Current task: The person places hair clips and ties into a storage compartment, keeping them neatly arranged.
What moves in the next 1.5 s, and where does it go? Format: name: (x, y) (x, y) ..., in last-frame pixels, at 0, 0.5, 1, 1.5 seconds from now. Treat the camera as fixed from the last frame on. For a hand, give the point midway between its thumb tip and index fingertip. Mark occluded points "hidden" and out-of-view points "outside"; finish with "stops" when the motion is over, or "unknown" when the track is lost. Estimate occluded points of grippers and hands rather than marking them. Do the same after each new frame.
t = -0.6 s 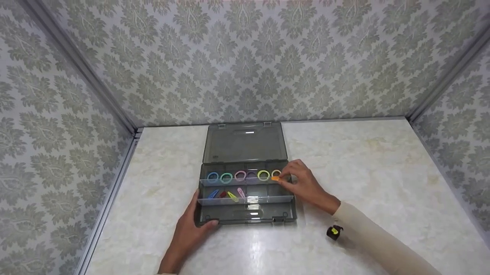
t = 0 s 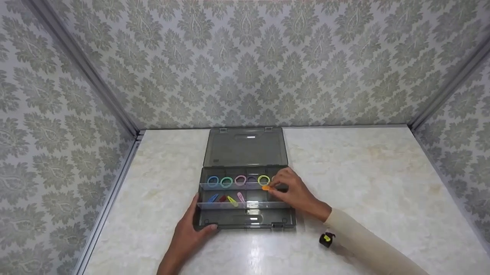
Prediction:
orange hair clip: (266, 188) (261, 193) (255, 195) (250, 196)
right hand: (264, 188) (258, 193) (252, 194) (247, 193)

